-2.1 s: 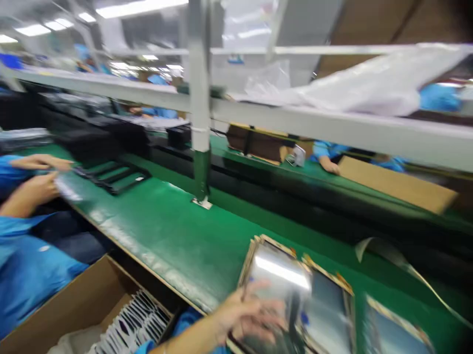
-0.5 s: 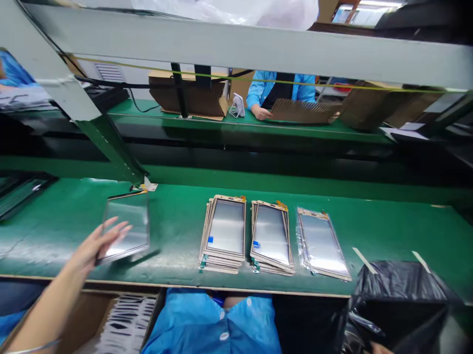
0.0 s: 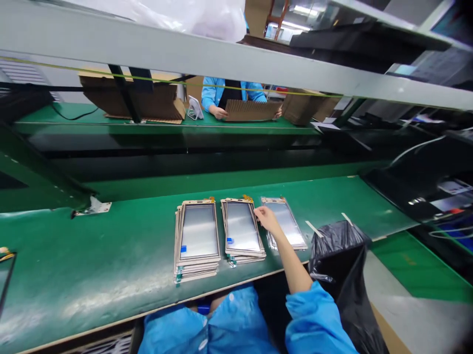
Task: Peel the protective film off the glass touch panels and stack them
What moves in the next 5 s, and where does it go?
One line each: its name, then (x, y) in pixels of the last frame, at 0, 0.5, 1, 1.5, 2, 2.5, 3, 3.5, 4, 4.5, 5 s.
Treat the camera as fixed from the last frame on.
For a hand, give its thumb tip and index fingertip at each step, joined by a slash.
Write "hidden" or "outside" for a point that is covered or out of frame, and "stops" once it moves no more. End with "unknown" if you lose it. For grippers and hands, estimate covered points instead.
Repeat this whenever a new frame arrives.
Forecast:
glass touch panel: (241, 226) (243, 233) (198, 275) (205, 288) (193, 288) (184, 304) (185, 307) (179, 260) (196, 237) (182, 237) (212, 266)
tan adhesive backing strip: (238, 201) (241, 204) (202, 220) (208, 232) (215, 237) (221, 264) (225, 265) (347, 254) hidden hidden hidden
right hand: (255, 208)/(255, 211) (250, 204)/(257, 211) (223, 225)/(226, 216) (229, 229)/(228, 231) (227, 235)/(229, 245) (212, 250)/(212, 257) (220, 253)/(216, 258) (381, 246)/(384, 254) (307, 274)/(305, 274) (230, 258)/(231, 259) (178, 244)/(188, 249)

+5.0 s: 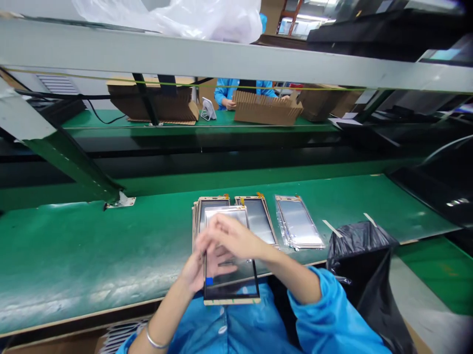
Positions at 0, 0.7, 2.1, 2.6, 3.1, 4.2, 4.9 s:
glass touch panel: (230, 256) (197, 225) hidden hidden hidden (2, 287) (2, 287)
glass touch panel: (298, 221) (298, 221) (298, 221) (297, 219) (305, 216) (239, 262) (237, 260)
clear plastic sleeve: (298, 221) (298, 221) (298, 221) (297, 219) (305, 216) (239, 262) (237, 260)
left hand: (212, 238)/(227, 230) (194, 232)/(186, 208) unknown
right hand: (203, 230)/(211, 235) (243, 250)/(241, 252) (335, 241)/(331, 241) (309, 210)/(311, 212) (310, 200)/(312, 206) (251, 218)/(246, 209) (237, 217)/(239, 216)

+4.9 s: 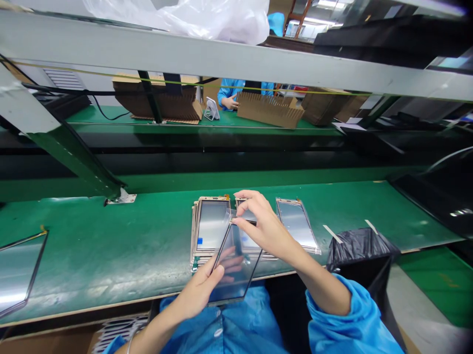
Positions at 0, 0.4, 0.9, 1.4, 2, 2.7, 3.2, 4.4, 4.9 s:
glass touch panel: (235, 262) (233, 260) (221, 233) (214, 222) (213, 223) (224, 244) (226, 245) hidden hidden
clear plastic sleeve: (235, 262) (233, 260) (221, 230) (213, 221) (211, 221) (245, 200) (210, 211) (274, 225) outside
left hand: (224, 264)/(235, 248) (224, 265)/(232, 246) (206, 232)/(215, 220) (202, 218)/(207, 208) (201, 217)/(207, 208) (216, 250)/(216, 243) (220, 256)/(207, 232) unknown
right hand: (237, 218)/(239, 218) (238, 221)/(238, 222) (236, 247)/(230, 241) (220, 259)/(215, 259) (219, 251)/(212, 252) (283, 197)/(285, 200) (259, 205)/(258, 210) (330, 265)/(327, 277) (449, 318)/(421, 302)

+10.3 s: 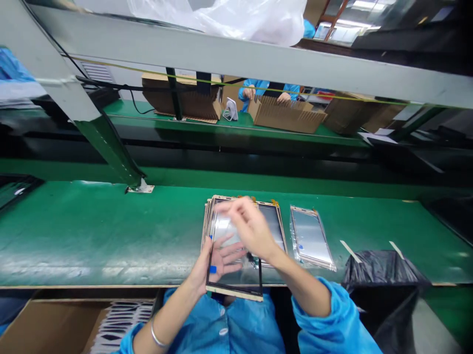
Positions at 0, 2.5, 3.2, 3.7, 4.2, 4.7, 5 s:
glass touch panel: (235, 251) hidden hidden hidden (69, 225) stops
glass touch panel: (271, 226) (271, 226) (272, 226) (265, 248) (236, 262) (229, 275) (229, 276)
tan adhesive backing strip: hidden hidden hidden (278, 208) (259, 222) (263, 255) (263, 256)
tan adhesive backing strip: hidden hidden hidden (254, 284) (217, 300) (195, 300) (195, 302)
left hand: (212, 235)/(232, 233) (188, 207)/(188, 201) (270, 211)/(266, 201) (266, 239)/(266, 228) (237, 255)/(243, 245) (223, 276)/(239, 265) (222, 277)/(240, 265)
right hand: (240, 207)/(241, 213) (300, 236)/(295, 236) (283, 228)/(279, 224) (299, 220)/(284, 224) (279, 233)/(275, 246) (260, 239)/(258, 246) (262, 243)/(258, 247)

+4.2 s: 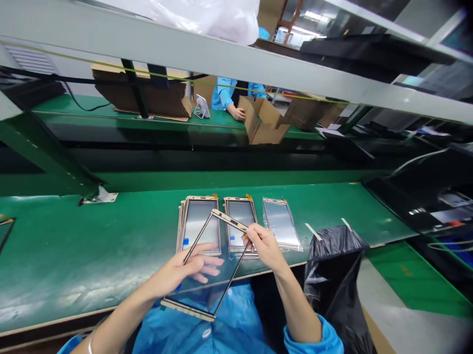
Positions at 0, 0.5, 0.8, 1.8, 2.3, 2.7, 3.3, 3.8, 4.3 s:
glass touch panel: (207, 265) (197, 281) (196, 282) (185, 276) (193, 282) (194, 255) (204, 216) (188, 224) (201, 251)
tan adhesive backing strip: (230, 220) (232, 254) (232, 254) (226, 241) (235, 257) (250, 261) hidden hidden hidden
tan adhesive backing strip: (188, 310) (159, 317) (159, 320) (148, 310) (154, 316) (172, 295) (211, 255) (200, 264) (255, 156)
left hand: (207, 259)/(216, 246) (193, 283)/(211, 267) (192, 284)/(211, 268) (190, 266)/(201, 259) (191, 280)/(211, 269) (195, 243)/(203, 234) (194, 217)/(197, 203) (178, 228)/(181, 210) (186, 247)/(196, 231)
right hand: (248, 229)/(246, 241) (227, 238)/(226, 245) (229, 242)/(226, 247) (262, 233)/(262, 232) (228, 243)/(230, 249) (264, 272)/(264, 281) (277, 261)/(270, 259) (229, 251)/(227, 258) (294, 176)/(297, 181)

